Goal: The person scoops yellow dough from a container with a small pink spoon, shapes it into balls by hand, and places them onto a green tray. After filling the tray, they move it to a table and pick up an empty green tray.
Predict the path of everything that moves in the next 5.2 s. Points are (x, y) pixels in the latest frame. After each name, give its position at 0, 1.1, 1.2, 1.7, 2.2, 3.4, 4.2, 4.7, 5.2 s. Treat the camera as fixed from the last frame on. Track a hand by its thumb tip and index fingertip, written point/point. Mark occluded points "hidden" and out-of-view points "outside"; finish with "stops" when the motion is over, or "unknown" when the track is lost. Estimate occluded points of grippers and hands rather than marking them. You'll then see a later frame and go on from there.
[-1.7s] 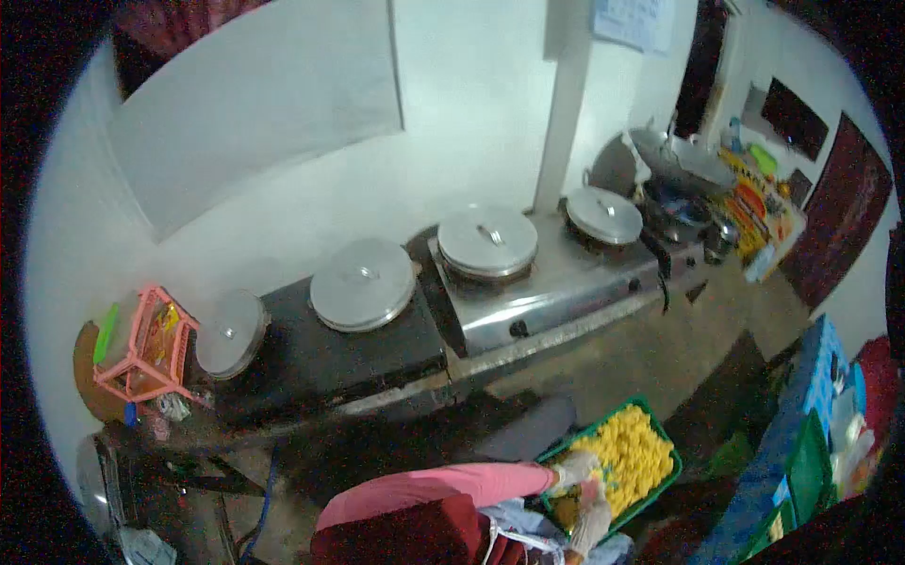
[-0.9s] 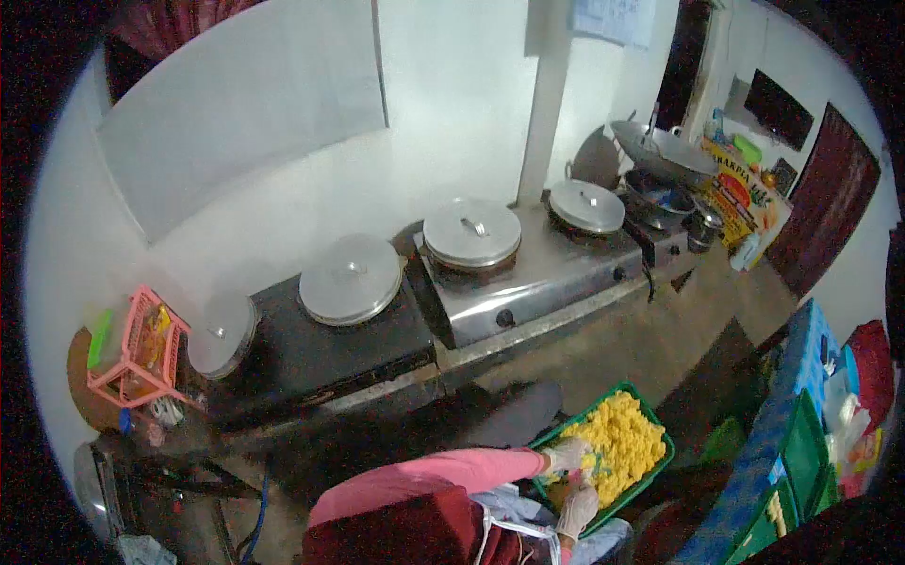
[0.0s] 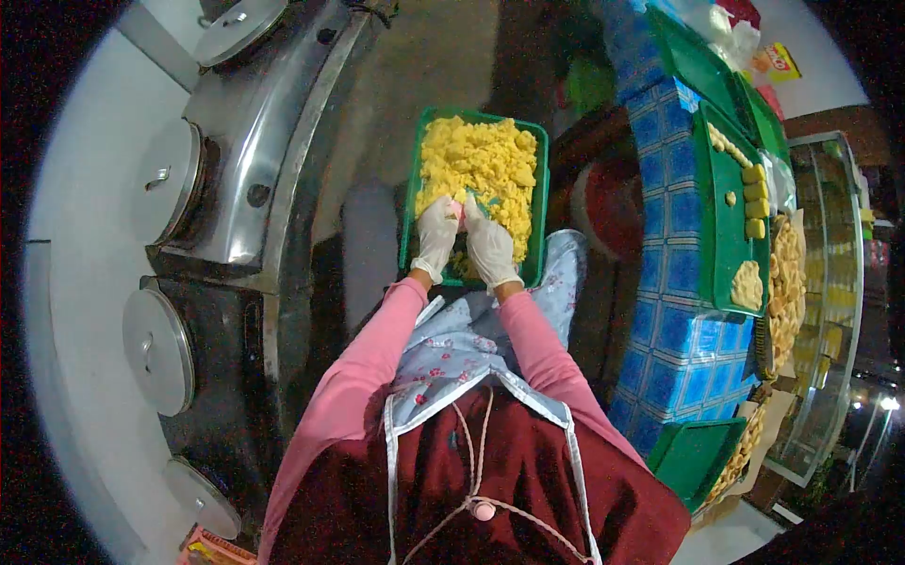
small pink spoon: (461, 215) (460, 209) (457, 212) (473, 212) (480, 237) (482, 252) (530, 271) stops
green ring mold: hidden hidden hidden (458, 213) (472, 218) (468, 229) (445, 243) (464, 223) (466, 227)
yellow dough disc: hidden hidden hidden hidden hidden hidden (457, 231) (559, 213) (772, 235)
left hand: (454, 216)/(453, 199) (460, 218)/(454, 200) (461, 210)/(454, 199) (463, 223)/(458, 198) (462, 221)/(475, 199) (464, 234)/(471, 220) (448, 249)/(441, 233) (469, 231)/(468, 213) (475, 236)/(472, 215)
right hand: (475, 223)/(475, 199) (473, 223)/(475, 201) (470, 227)/(471, 206) (481, 215)/(487, 214) (489, 239)/(494, 235) (498, 250)/(500, 239) (455, 233)/(461, 223) (555, 225)/(564, 211) (774, 233)/(779, 238)

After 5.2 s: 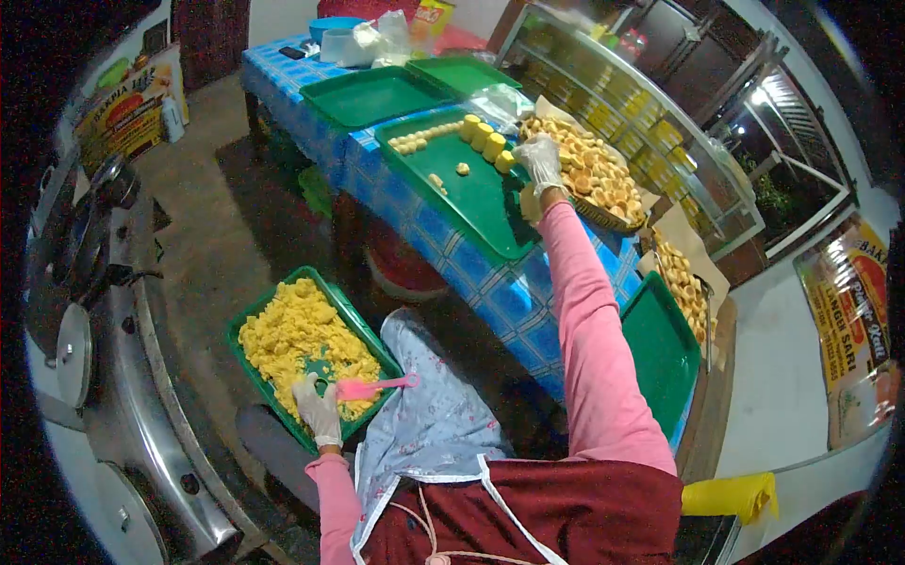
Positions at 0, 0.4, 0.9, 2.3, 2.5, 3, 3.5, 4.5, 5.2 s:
small pink spoon: (365, 387) (365, 387) (365, 387) (344, 387) (311, 379) (347, 378) (329, 390) (329, 390) (333, 368)
left hand: (332, 386)/(316, 375) (332, 386)/(315, 377) (330, 385)/(314, 374) (331, 380)/(313, 370) (321, 375)/(303, 366) (338, 409)/(326, 395) (325, 376)/(323, 379) (323, 387)/(309, 370) (319, 371)/(316, 373)
right hand: (517, 149)/(526, 146) (502, 157)/(533, 134) (495, 161)/(536, 124) (358, 378)/(352, 374) (322, 374)/(324, 367) (347, 373)/(362, 365) (335, 383)/(353, 380) (339, 386)/(333, 378) (344, 374)/(331, 358)

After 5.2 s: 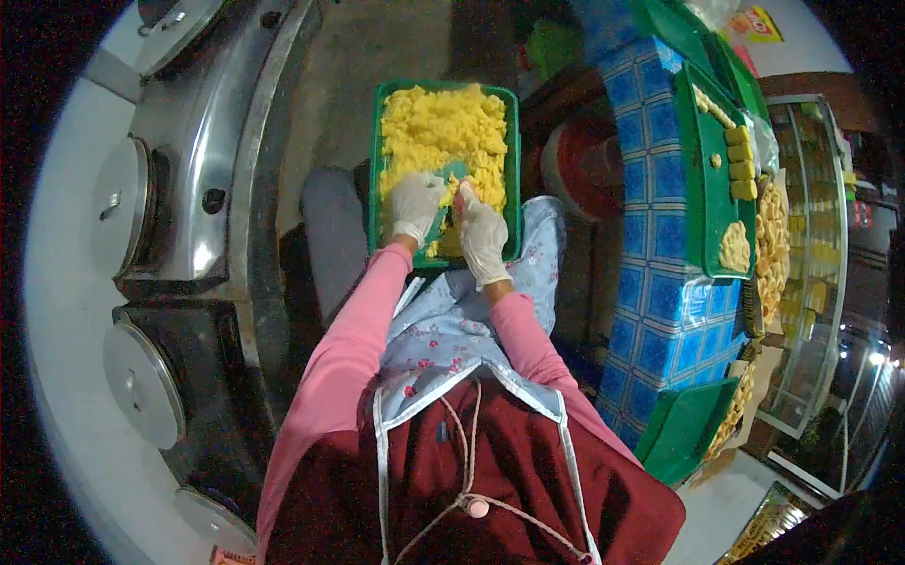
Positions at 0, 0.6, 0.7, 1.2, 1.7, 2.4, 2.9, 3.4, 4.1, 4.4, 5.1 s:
small pink spoon: (462, 198) (456, 194) (444, 196) (447, 216) (440, 204) (465, 233) (518, 242) stops
green ring mold: (443, 194) (436, 195) (435, 193) (438, 195) (438, 199) (439, 204) (442, 195) (422, 221) (442, 202) stops
yellow dough disc: hidden hidden hidden hidden hidden (439, 203) (447, 194) (447, 186) (744, 211) stops
left hand: (444, 189)/(437, 187) (431, 200)/(433, 178) (431, 199)/(433, 176) (438, 202)/(430, 178) (440, 211)/(438, 187) (438, 208)/(436, 188) (430, 213)/(432, 196) (422, 234)/(415, 212) (447, 213)/(440, 187) stops
right hand: (465, 210)/(467, 187) (466, 208)/(467, 189) (453, 206)/(460, 201) (458, 216)/(463, 203) (452, 219)/(451, 202) (461, 217)/(465, 204) (431, 202)/(449, 197) (434, 198)/(441, 182) (744, 200)/(757, 197) (735, 204)/(752, 207) (737, 228)/(768, 201)

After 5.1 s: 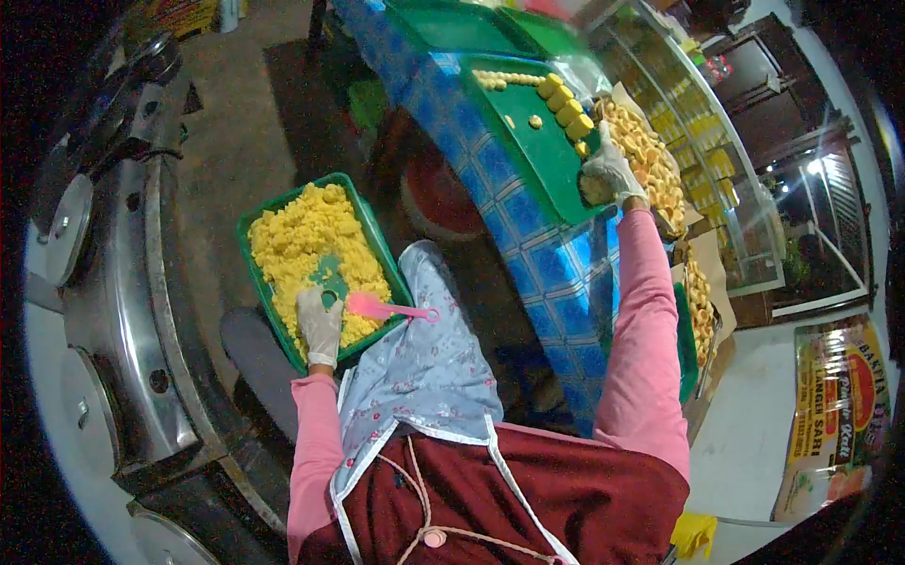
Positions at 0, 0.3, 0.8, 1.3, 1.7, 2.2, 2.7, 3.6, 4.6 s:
yellow dough disc: (581, 148) (581, 148) (581, 148) (581, 146) (580, 148) (578, 148) (574, 151) (576, 138) (582, 122)
right hand: (590, 163)/(605, 120) (601, 177)/(602, 145) (603, 158)/(598, 152) (591, 151)/(595, 145) (591, 137)/(595, 144) (578, 146)/(592, 145) (577, 158)/(582, 143) (575, 144)/(576, 137) (566, 141)/(586, 138)

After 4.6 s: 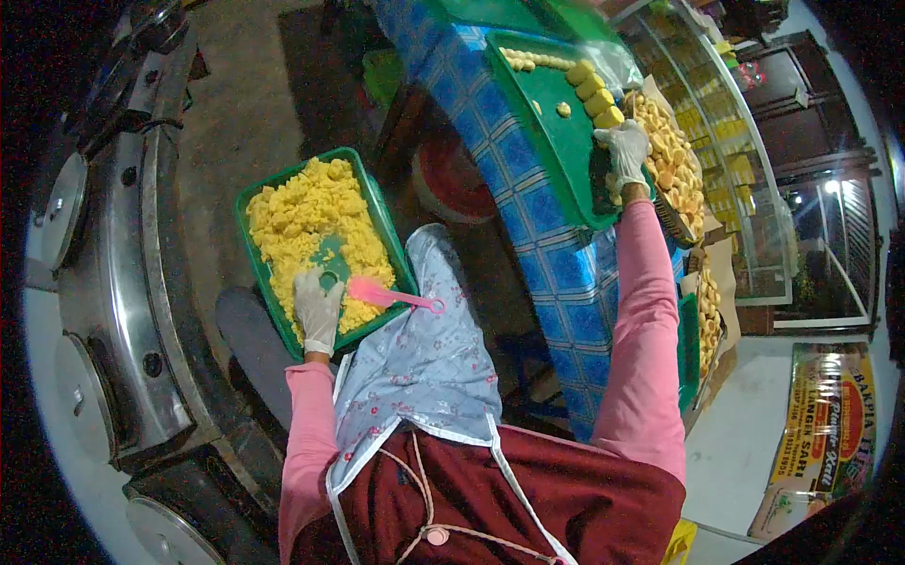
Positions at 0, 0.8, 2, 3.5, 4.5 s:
small pink spoon: (379, 294) (379, 294) (379, 294) (319, 312) (310, 303)
right hand: (594, 133)/(615, 132) (591, 170)/(604, 165) (321, 281)/(326, 279) (337, 296)/(330, 279) (335, 298)/(329, 289)

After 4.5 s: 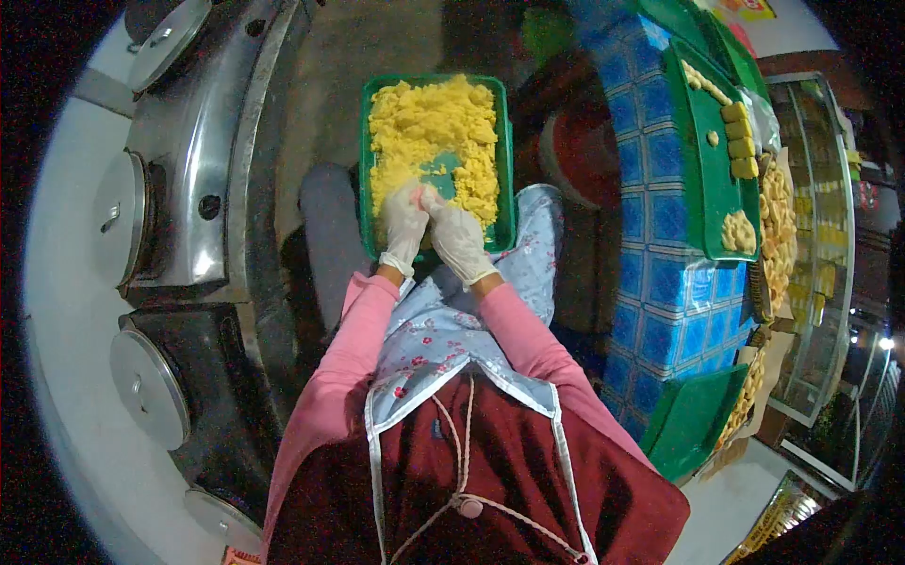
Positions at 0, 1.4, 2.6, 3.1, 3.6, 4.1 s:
small pink spoon: (421, 199) (428, 212) (497, 230) stops
green ring mold: hidden (426, 194) (406, 216) (423, 201) stops
yellow dough disc: hidden (427, 190) (419, 201) (533, 148) (692, 132) (735, 189)
left hand: (424, 202)/(423, 189) (427, 206)/(421, 182) (413, 222)/(401, 210) (430, 207)/(422, 196) (429, 206)/(418, 189) (429, 208)/(417, 189)
right hand: (433, 212)/(429, 202) (448, 218)/(441, 196) (423, 204)/(422, 193) (569, 158)/(542, 121) (713, 155)/(725, 94) (741, 191)/(764, 180)

